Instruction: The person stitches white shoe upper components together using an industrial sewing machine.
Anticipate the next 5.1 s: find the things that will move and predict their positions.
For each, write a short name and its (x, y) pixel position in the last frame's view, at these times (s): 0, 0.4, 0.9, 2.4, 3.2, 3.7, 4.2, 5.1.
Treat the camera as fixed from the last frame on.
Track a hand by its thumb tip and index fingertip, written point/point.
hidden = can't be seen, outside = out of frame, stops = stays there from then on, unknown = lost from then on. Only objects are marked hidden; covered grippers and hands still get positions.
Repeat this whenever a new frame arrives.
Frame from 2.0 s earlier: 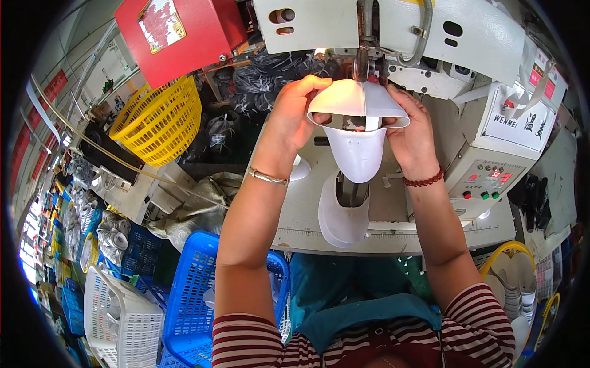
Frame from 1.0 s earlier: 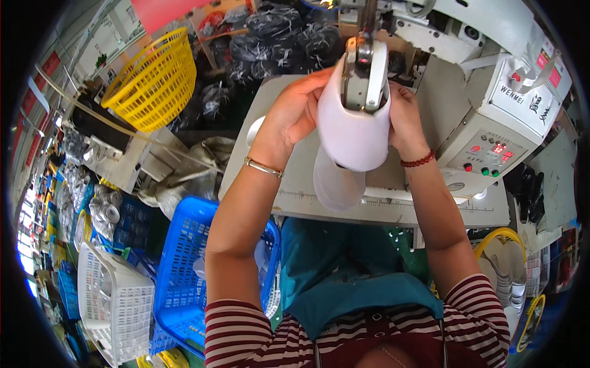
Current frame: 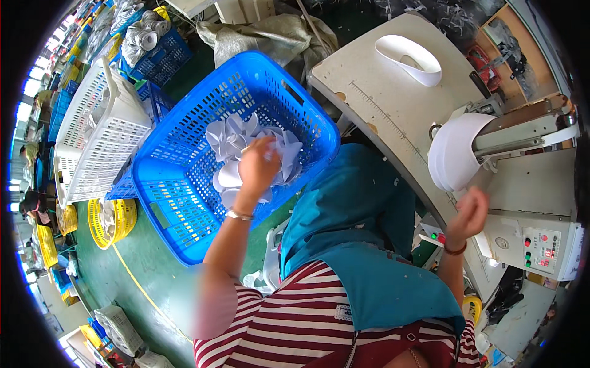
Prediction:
white shoe upper: hidden hidden hidden (243, 201) (251, 196) (251, 195) (268, 188) (300, 138)
tangled bunch of white shoe uppers: (251, 156) (251, 156) (263, 152) (264, 148) (273, 153) (262, 144) (260, 122) (258, 122)
left hand: (276, 153)/(275, 140) (265, 187)/(265, 170) (245, 149)/(245, 145) (231, 153)/(231, 148) (266, 165)/(261, 155) (241, 147)/(234, 143) (264, 132)/(262, 123) (286, 155)/(291, 148)
right hand: (472, 199)/(473, 188) (361, 194)/(355, 187) (310, 169)/(303, 154) (272, 199)/(269, 181) (278, 183)/(279, 179) (288, 193)/(291, 189) (297, 184)/(298, 178) (314, 150)/(314, 136)

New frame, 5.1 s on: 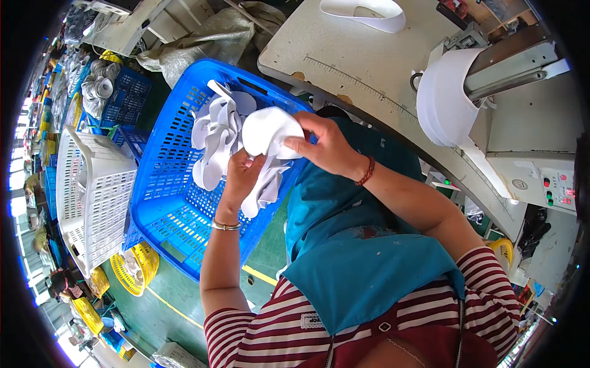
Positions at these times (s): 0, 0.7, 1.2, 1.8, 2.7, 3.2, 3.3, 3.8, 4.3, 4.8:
white shoe upper: (271, 134) (275, 166) (268, 194) (280, 195) (304, 163) (359, 176) (398, 160) (455, 162) (545, 136) hidden
left hand: (266, 155)/(268, 146) (267, 162)/(259, 142) (277, 161)/(276, 148) (259, 153)/(272, 153) (278, 125)/(277, 117) (345, 138)/(354, 144) (363, 143)/(368, 140) (418, 127)/(435, 140) (551, 97)/(546, 95) unknown
right hand: (288, 145)/(283, 129) (300, 139)/(295, 124) (304, 165)/(303, 155) (310, 169)/(306, 160) (346, 163)/(344, 152) (396, 171)/(406, 139) (422, 174)/(435, 109) (473, 190)/(470, 110) (553, 149)/(540, 135) unknown

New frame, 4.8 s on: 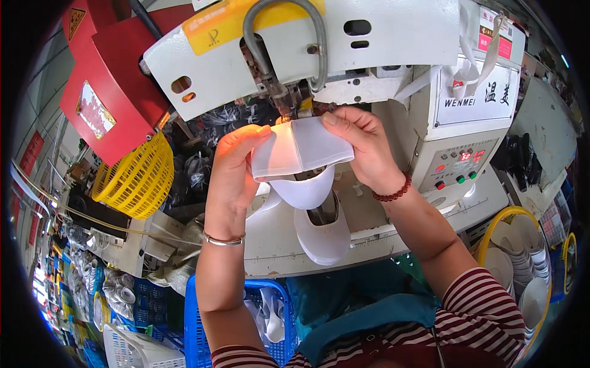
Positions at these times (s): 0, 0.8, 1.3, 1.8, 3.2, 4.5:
white shoe upper: (301, 161) (301, 157) (303, 157) (305, 161) (337, 216) (324, 220)
tangled bunch of white shoe uppers: (267, 315) (267, 315) (267, 315) (267, 315) (267, 315) (224, 323)
left hand: (261, 130)/(268, 133) (253, 110)/(270, 115) (255, 111)/(271, 116) (260, 110)/(273, 120) (305, 191)/(303, 185) (251, 317)/(251, 316)
right hand: (332, 118)/(322, 125) (327, 102)/(324, 114) (326, 101)/(325, 114) (327, 103)/(323, 111) (350, 171)/(344, 168) (262, 316)/(254, 300)

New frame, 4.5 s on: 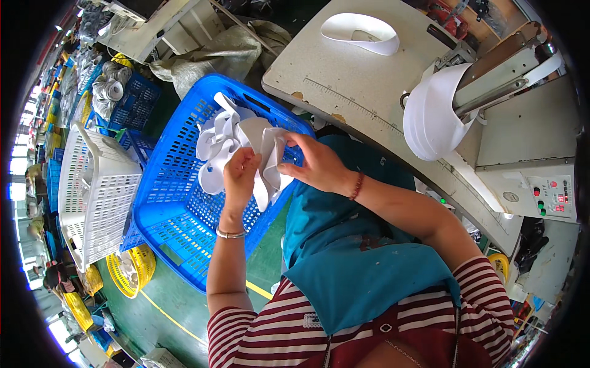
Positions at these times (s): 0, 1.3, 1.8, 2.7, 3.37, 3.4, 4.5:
white shoe upper: (271, 166) (330, 187) (376, 169) (533, 159) (520, 56) (519, 56) (501, 51)
tangled bunch of white shoe uppers: (230, 147) (255, 150) (497, 190) stops
left hand: (259, 156)/(260, 154) (244, 122)/(248, 135) (338, 182)/(331, 170) (505, 149)/(512, 130) unknown
right hand: (283, 163)/(287, 135) (359, 207)/(364, 208) (392, 180)/(405, 172) (523, 146)/(507, 118) (556, 75)/(551, 67) (557, 73)/(551, 66) (546, 55)/(543, 56)

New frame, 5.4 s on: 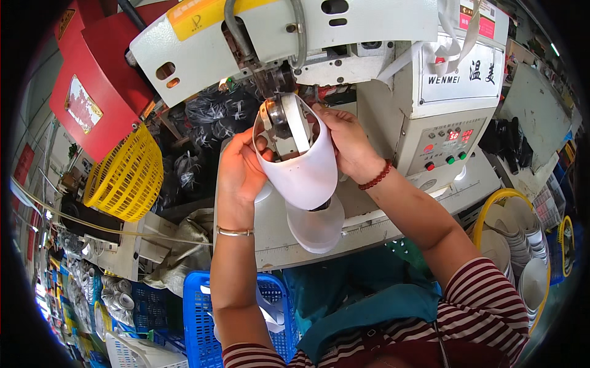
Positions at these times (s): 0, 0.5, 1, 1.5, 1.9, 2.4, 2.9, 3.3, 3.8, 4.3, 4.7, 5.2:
white shoe upper: (300, 166) (313, 211) (333, 193) (311, 209) stops
white shoe upper: hidden hidden hidden (263, 306) (260, 312) (260, 315) (276, 341) (286, 271) (314, 246) (289, 143) (288, 139) (292, 142)
tangled bunch of white shoe uppers: (269, 308) (269, 308) (269, 308) (269, 308) (200, 325) (211, 323) (234, 320) (260, 309) stops
left hand: (249, 128)/(260, 126) (286, 180)/(286, 169) (288, 200)/(285, 196) (240, 293)/(231, 293) (239, 309)/(241, 305) (242, 298)/(246, 301) (233, 293)/(238, 301) (265, 285)/(264, 275) (313, 250)/(318, 220) (244, 119)/(256, 124) (243, 104)/(253, 109) (243, 102)/(256, 108)
right hand: (314, 109)/(308, 118) (327, 161)/(328, 167) (336, 160)/(333, 158) (316, 287)/(307, 287) (268, 300)/(259, 294) (272, 314)/(272, 311) (306, 313)/(300, 310) (321, 263)/(324, 256) (340, 225)/(320, 222) (323, 104)/(317, 102) (320, 94)/(315, 91) (317, 92)/(312, 94)

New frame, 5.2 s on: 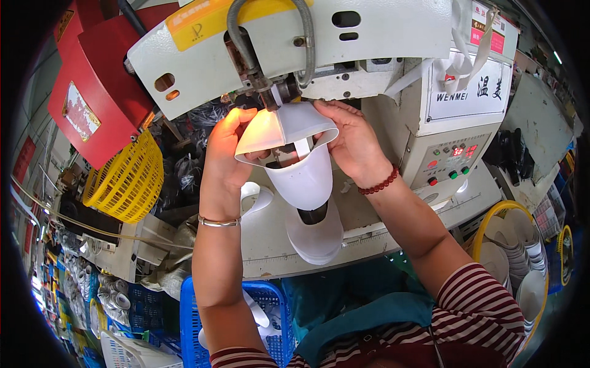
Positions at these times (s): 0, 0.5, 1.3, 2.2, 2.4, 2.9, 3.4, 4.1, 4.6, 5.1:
white shoe upper: (295, 155) (295, 155) (305, 186) (308, 221) stops
white shoe upper: hidden hidden hidden (248, 301) (258, 298) (255, 317) (266, 320) (270, 314) (268, 300) (272, 290)
left hand: (245, 111)/(259, 117) (248, 111)/(260, 120) (259, 138)/(276, 129) (240, 300)/(232, 296) (252, 300)/(242, 299) (254, 321)/(250, 313) (260, 319)/(259, 313) (261, 310)/(263, 309) (262, 308)/(255, 301) (273, 298)/(271, 292)
right hand: (321, 103)/(316, 105) (319, 104)/(315, 110) (320, 125)/(317, 138) (345, 246)/(339, 244) (319, 283)/(311, 283) (267, 312)/(249, 289) (269, 319)/(266, 316) (277, 326)/(272, 325) (291, 316)/(284, 314) (299, 308)/(294, 304)

